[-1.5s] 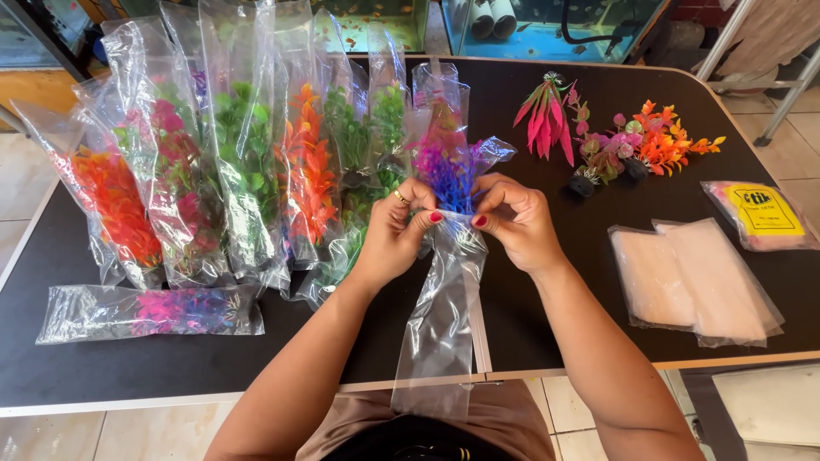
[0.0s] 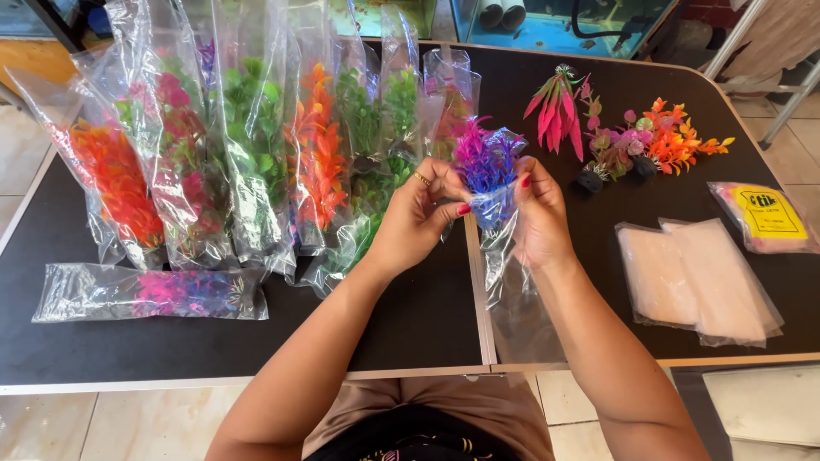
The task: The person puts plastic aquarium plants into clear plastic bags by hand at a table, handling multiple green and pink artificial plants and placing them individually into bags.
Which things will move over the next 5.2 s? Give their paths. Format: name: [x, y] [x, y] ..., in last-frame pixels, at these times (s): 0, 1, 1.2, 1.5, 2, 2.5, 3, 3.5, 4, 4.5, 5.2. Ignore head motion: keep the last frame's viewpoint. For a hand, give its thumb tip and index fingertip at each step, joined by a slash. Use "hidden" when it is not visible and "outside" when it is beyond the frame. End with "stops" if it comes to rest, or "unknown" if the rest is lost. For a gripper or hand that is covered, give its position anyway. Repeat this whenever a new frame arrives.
blue and purple plastic plant: [489, 179] [472, 192] [468, 190] [467, 209] [466, 218] [451, 219] [466, 232] [464, 250] [447, 265] [476, 231] [486, 230]
clear plastic bag: [510, 275] [464, 281] [436, 278] [463, 287] [471, 293] [415, 282] [464, 287] [448, 300] [438, 280] [466, 246] [475, 246]
left hand: [470, 205]/[461, 185] [465, 205]/[450, 182] [453, 188]/[458, 172] [450, 185]/[458, 189] [451, 189]/[455, 195] [449, 191]/[450, 193] [449, 186]/[454, 194] [458, 192]/[462, 202] [452, 189]/[459, 187] [491, 263]/[487, 255] [483, 295]/[478, 265]
right hand: [527, 175]/[524, 181] [486, 189]/[493, 196] [477, 198]/[484, 193] [479, 191]/[485, 192] [478, 197]/[484, 200] [476, 200]/[482, 199] [488, 191]/[490, 194] [491, 197]/[491, 203] [495, 196]/[488, 198] [538, 165]/[538, 163] [551, 169]/[550, 150]

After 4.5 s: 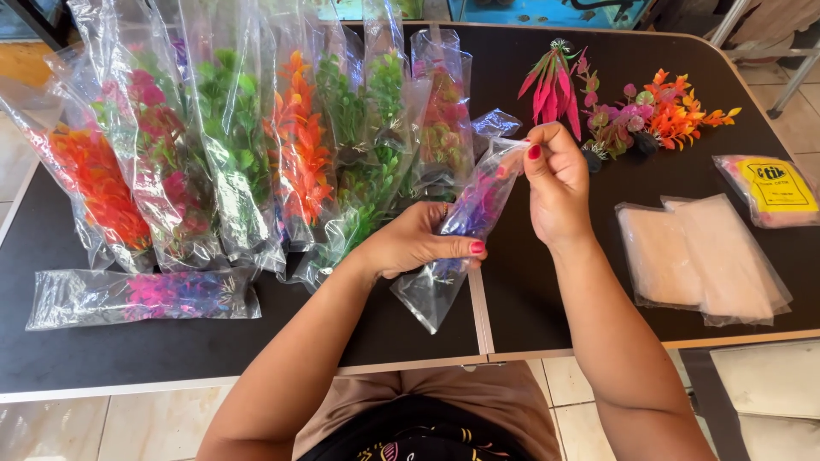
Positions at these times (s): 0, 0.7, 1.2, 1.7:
blue and purple plastic plant: [470, 218] [481, 216] [498, 208] [487, 223]
clear plastic bag: [461, 233] [470, 232] [489, 219] [475, 236]
left hand: [487, 250]/[483, 241] [480, 283]/[474, 252] [480, 239]/[495, 220] [469, 262]/[482, 224]
right hand: [533, 145]/[533, 144] [546, 149]/[545, 130] [542, 153]/[564, 82] [528, 165]/[550, 96]

